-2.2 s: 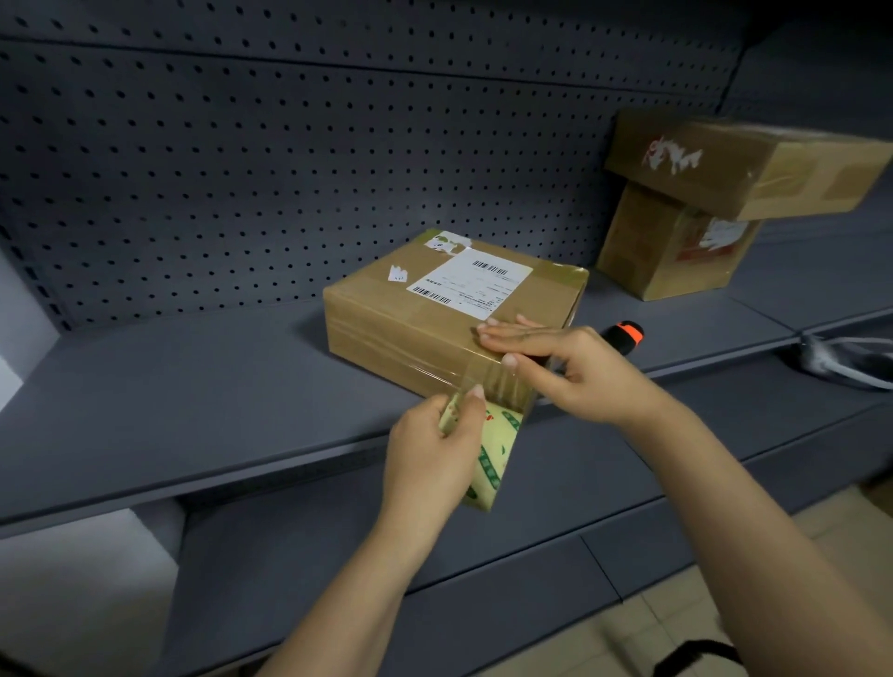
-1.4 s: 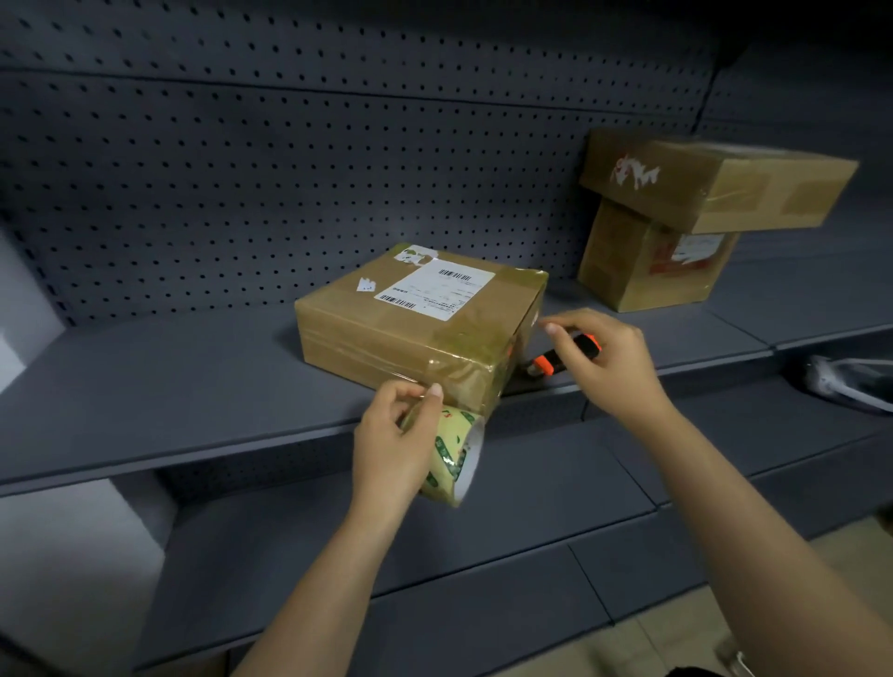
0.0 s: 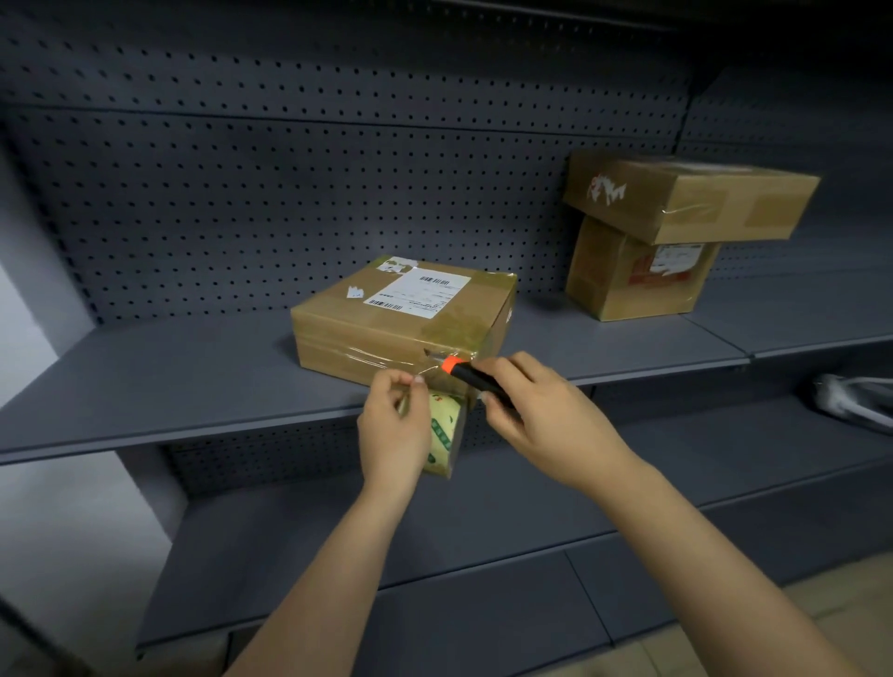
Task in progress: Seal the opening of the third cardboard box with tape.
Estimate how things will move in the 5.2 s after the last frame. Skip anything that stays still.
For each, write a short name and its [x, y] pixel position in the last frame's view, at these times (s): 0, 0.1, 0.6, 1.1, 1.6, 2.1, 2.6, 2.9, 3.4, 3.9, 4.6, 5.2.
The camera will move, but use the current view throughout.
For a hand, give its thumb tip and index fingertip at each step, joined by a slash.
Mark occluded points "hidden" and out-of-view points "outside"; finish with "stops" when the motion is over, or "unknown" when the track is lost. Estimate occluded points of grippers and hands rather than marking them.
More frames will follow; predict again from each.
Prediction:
flat cardboard box with white shipping label: [406, 322] [406, 322] [406, 322] [406, 322] [406, 322] [406, 322] [411, 322] [412, 325] [413, 327] [400, 326] [385, 325] [385, 325]
roll of clear packing tape with green print: [438, 434] [436, 432] [434, 428] [438, 434] [458, 428] [463, 428] [459, 431] [451, 464] [430, 443] [424, 442] [324, 476] [370, 511]
black and orange utility knife: [479, 380] [474, 385] [472, 390] [563, 380] [549, 340] [537, 340] [547, 351] stops
left hand: [417, 376]/[419, 384] [415, 377]/[418, 385] [411, 378]/[416, 387] [419, 375]/[422, 385] [442, 369]/[441, 381] [443, 371]/[442, 382] [442, 373]/[441, 383] [432, 409]/[432, 421] [409, 385]/[409, 398] [404, 384]/[405, 397] [332, 422]/[324, 430] [364, 482]/[363, 496]
right hand: [483, 393]/[472, 364] [477, 397]/[469, 370] [470, 389]/[462, 362] [555, 380]/[551, 365] [544, 344]/[559, 327] [538, 327]/[543, 320] [460, 353]/[459, 336] [462, 353]/[460, 334] [439, 359]/[460, 343] [440, 373]/[434, 335] [345, 419]/[354, 423] [399, 442]/[404, 452]

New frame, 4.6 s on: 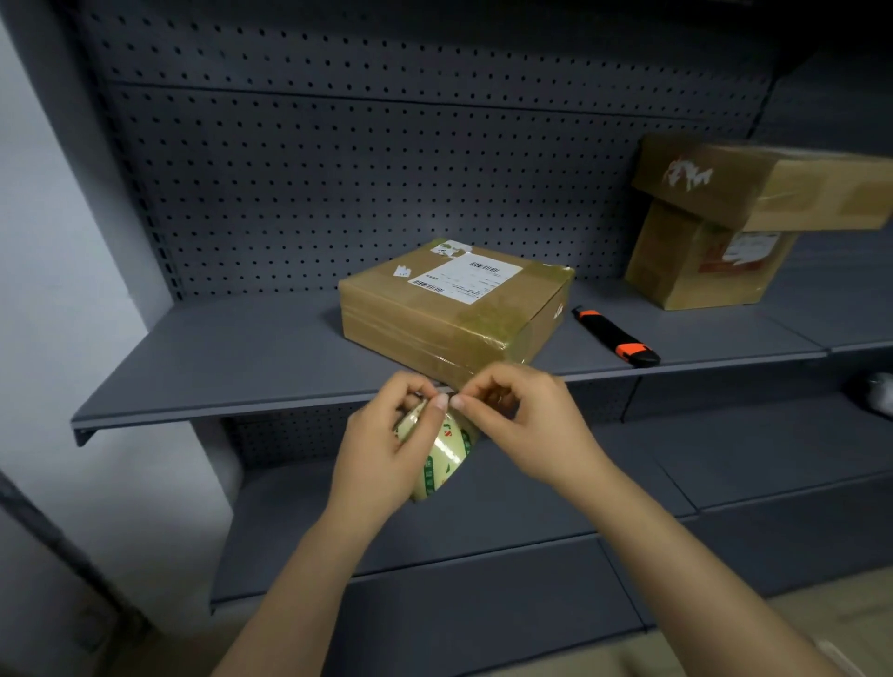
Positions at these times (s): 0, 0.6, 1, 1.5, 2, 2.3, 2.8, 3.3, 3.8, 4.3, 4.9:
roll of clear packing tape with green print: [438, 449] [482, 485] [478, 449] [432, 367] [436, 364] [436, 361] [428, 360] [426, 358] [423, 358] [424, 378] [421, 362]
left hand: [444, 398]/[438, 405] [483, 457]/[473, 470] [493, 441]/[486, 436] [468, 363]/[447, 363] [472, 366]/[447, 369] [474, 360]/[443, 364] [466, 355]/[434, 367] [463, 354]/[431, 369] [460, 353]/[430, 366] [455, 385]/[421, 383] [451, 359]/[425, 350]
right hand: [456, 396]/[463, 400] [505, 420]/[512, 430] [523, 412]/[525, 423] [536, 355]/[537, 365] [532, 351]/[534, 357] [523, 344]/[523, 347] [502, 339]/[490, 316] [507, 350]/[504, 325] [488, 352]/[481, 326] [465, 362]/[472, 345] [483, 352]/[484, 338]

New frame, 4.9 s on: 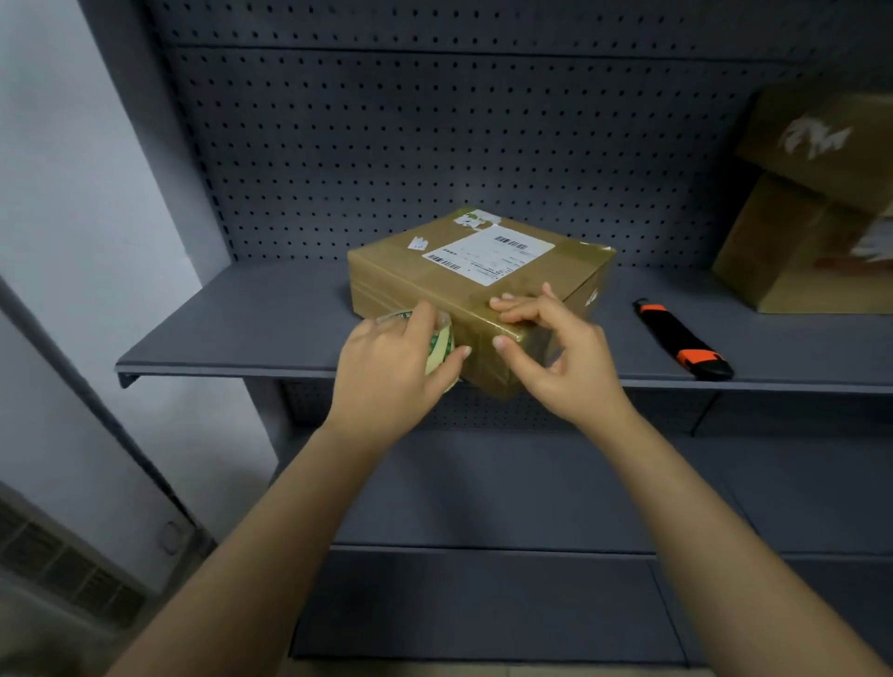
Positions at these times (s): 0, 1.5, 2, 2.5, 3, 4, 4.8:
flat cardboard box with white shipping label: [479, 289] [494, 289] stops
roll of clear packing tape with green print: [427, 345] [454, 331] [449, 336] [448, 338] [452, 337] [468, 338] [431, 336]
black and orange utility knife: [681, 339] [677, 331] [582, 408] [544, 409] [587, 426] [643, 326] [652, 342]
left hand: [462, 345]/[432, 332] [505, 330]/[490, 335] [498, 324]/[487, 335] [502, 325]/[490, 333] [499, 325]/[490, 336] [505, 323]/[493, 340] [422, 296]/[407, 305]
right hand: [500, 341]/[503, 324] [674, 344]/[693, 331] [563, 415]/[565, 402] [531, 419]/[537, 409] [572, 431]/[580, 412] [646, 303]/[657, 300] [554, 327]/[548, 299]

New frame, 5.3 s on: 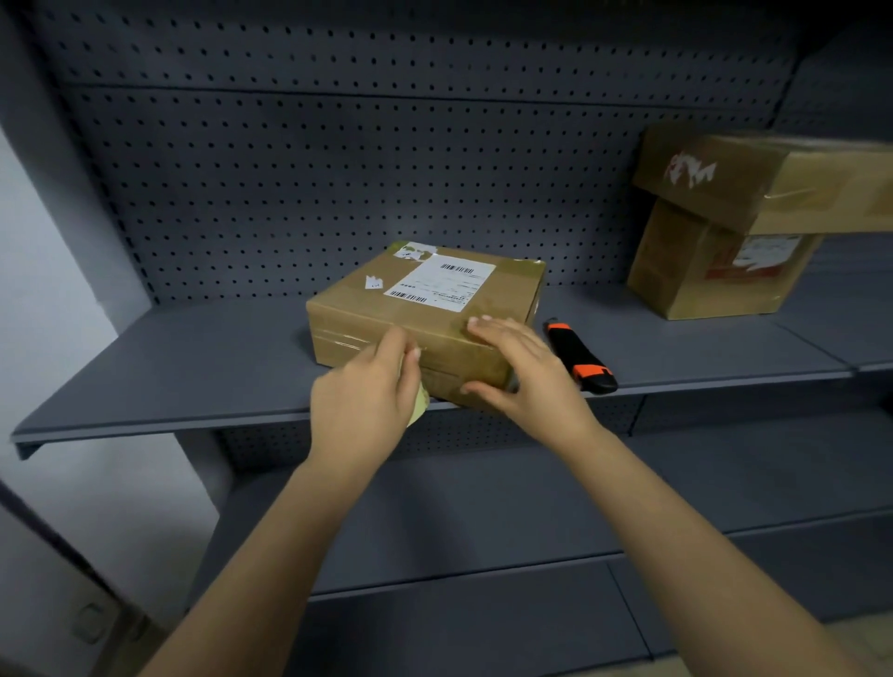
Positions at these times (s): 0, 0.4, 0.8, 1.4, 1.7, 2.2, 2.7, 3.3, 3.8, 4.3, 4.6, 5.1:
roll of clear packing tape with green print: [405, 395] [391, 390] [340, 394] [328, 398] [365, 393] [613, 368] [672, 336] [658, 329] stops
left hand: [408, 350]/[400, 361] [387, 351]/[385, 358] [327, 351]/[323, 355] [310, 358]/[307, 337] [343, 370]/[343, 380] [636, 360]/[608, 369] [693, 342]/[685, 332] [572, 338]/[559, 336] [446, 351]/[451, 325] [460, 352]/[453, 335] [475, 350]/[481, 324] [417, 361]/[415, 321]
right hand: [464, 390]/[471, 327] [417, 358]/[427, 348] [353, 363]/[340, 356] [329, 365]/[326, 359] [371, 368]/[371, 374] [661, 363]/[664, 336] [713, 338]/[714, 324] [582, 346]/[584, 343] [484, 358]/[500, 351] [482, 346]/[496, 352] [510, 348]/[497, 323] [433, 381]/[433, 343]

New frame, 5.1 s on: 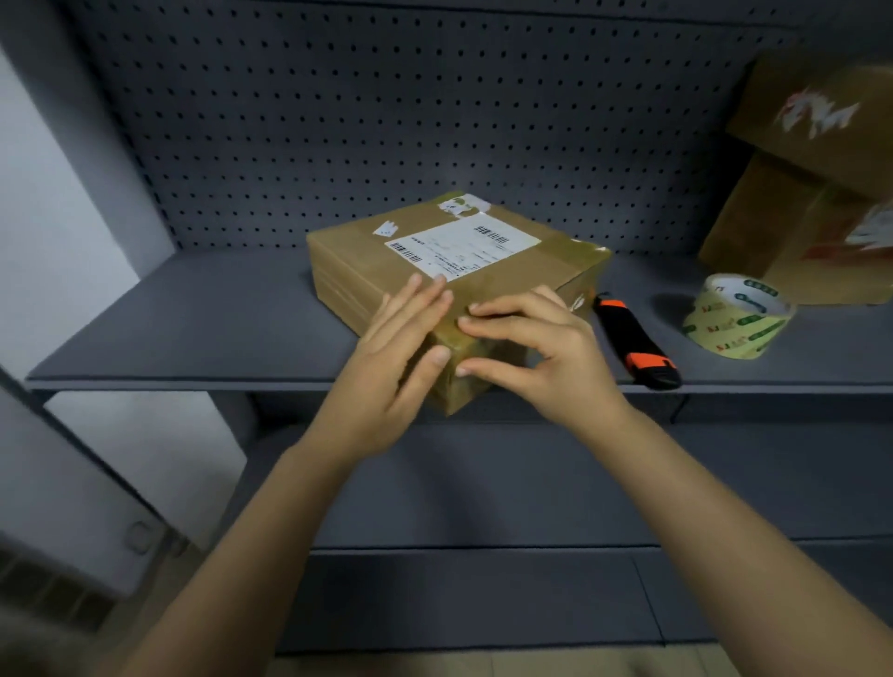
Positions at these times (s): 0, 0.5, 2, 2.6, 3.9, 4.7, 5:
flat cardboard box with white shipping label: [453, 282] [455, 284] [466, 279] [457, 277] [456, 275] [411, 284] [423, 283]
left hand: [443, 339]/[445, 290] [442, 361]/[406, 293] [392, 335]/[367, 284] [394, 362]/[342, 303] [413, 337]/[404, 285] [479, 350]/[436, 314] [392, 338]/[365, 307]
right hand: [461, 363]/[464, 318] [451, 352]/[444, 298] [416, 345]/[414, 308] [408, 328]/[393, 304] [489, 305]/[467, 273] [493, 329]/[472, 285] [448, 336]/[427, 297]

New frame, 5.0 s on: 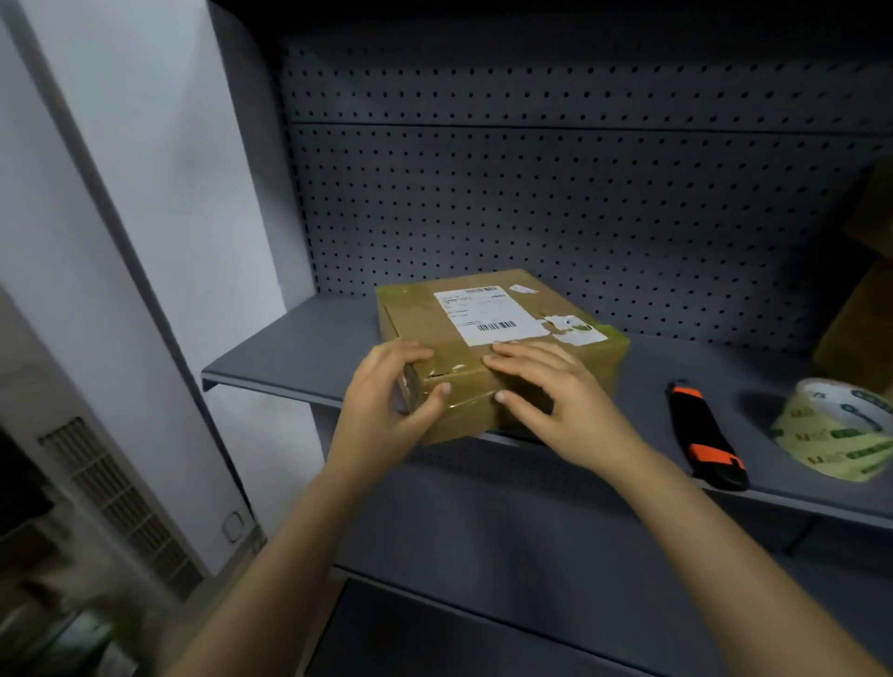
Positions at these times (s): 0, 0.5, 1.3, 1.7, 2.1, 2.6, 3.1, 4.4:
flat cardboard box with white shipping label: [494, 345] [497, 345] [490, 341] [485, 340] [483, 336] [480, 334] [484, 334] [516, 352]
left hand: [448, 385]/[434, 356] [413, 363]/[414, 357] [403, 385]/[414, 360] [403, 386]/[412, 369] [408, 380]/[416, 365] [410, 379]/[413, 367] [415, 375]/[414, 359] [761, 477]/[735, 473]
right hand: [499, 392]/[486, 356] [480, 381]/[464, 358] [421, 381]/[424, 357] [424, 382]/[424, 368] [427, 379]/[430, 366] [426, 376]/[430, 363] [438, 376]/[440, 360] [890, 505]/outside

